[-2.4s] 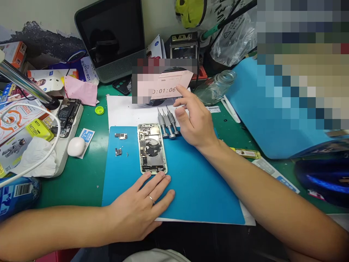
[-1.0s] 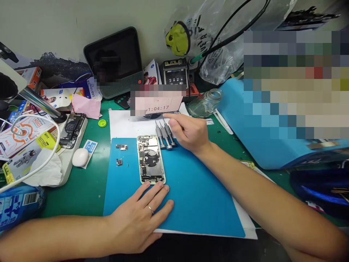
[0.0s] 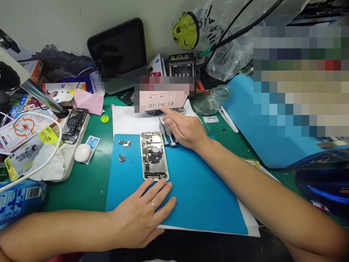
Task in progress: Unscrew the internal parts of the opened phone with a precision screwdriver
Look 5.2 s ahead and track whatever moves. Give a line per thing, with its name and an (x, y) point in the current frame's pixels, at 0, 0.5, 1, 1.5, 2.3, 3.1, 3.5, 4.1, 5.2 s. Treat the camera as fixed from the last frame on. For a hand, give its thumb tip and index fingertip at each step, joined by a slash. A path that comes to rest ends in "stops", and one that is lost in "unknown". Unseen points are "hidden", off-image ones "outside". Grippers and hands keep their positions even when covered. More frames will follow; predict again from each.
right hand: (166, 120)/(160, 119) (168, 119)/(161, 119) (168, 119)/(161, 117) (174, 115)/(165, 115) (172, 116)/(164, 109) (173, 117)/(164, 113) (174, 116)/(165, 109) (173, 115)/(165, 107) (167, 123)/(160, 118)

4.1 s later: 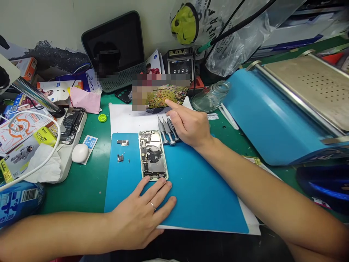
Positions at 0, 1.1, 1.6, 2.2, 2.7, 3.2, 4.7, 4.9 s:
right hand: (171, 113)/(163, 105) (165, 121)/(158, 117) (151, 126)/(148, 116) (146, 130)/(144, 121) (162, 116)/(159, 124) (165, 114)/(155, 118) (163, 114)/(159, 122) (160, 117)/(156, 124)

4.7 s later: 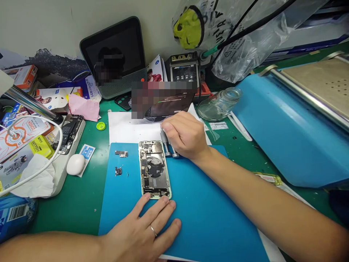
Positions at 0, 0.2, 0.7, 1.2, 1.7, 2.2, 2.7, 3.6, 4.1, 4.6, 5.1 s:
right hand: (166, 125)/(161, 133) (162, 129)/(157, 135) (162, 124)/(152, 113) (162, 124)/(152, 115) (164, 126)/(163, 137) (161, 127)/(163, 138) (162, 127)/(163, 138) (164, 126)/(159, 132) (157, 131)/(151, 133) (150, 133)/(140, 125) (149, 134)/(136, 123)

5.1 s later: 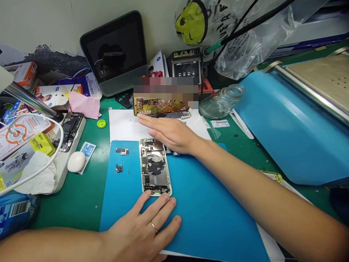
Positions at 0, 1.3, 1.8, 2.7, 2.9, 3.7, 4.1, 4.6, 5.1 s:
right hand: (149, 131)/(137, 121) (167, 124)/(154, 121) (168, 122)/(155, 120) (151, 132)/(139, 108) (151, 132)/(140, 107) (153, 134)/(140, 111) (183, 122)/(169, 116) (187, 120)/(175, 109) (176, 124)/(166, 110)

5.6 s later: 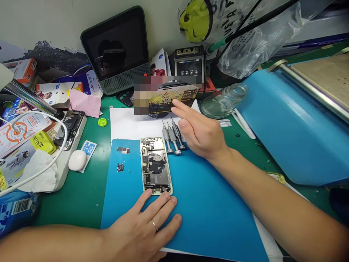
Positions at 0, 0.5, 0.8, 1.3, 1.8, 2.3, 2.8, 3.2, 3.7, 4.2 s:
right hand: (181, 123)/(170, 109) (155, 134)/(142, 124) (152, 134)/(137, 121) (174, 124)/(156, 120) (171, 125)/(158, 119) (162, 129)/(147, 119) (184, 120)/(166, 109) (191, 115)/(175, 102) (187, 117)/(169, 106) (186, 118)/(170, 104)

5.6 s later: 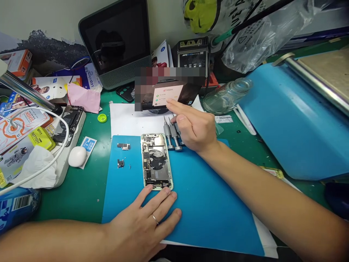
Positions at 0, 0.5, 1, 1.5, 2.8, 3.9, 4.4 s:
right hand: (181, 116)/(163, 106) (179, 116)/(164, 108) (180, 115)/(164, 108) (180, 117)/(164, 115) (178, 116)/(162, 113) unknown

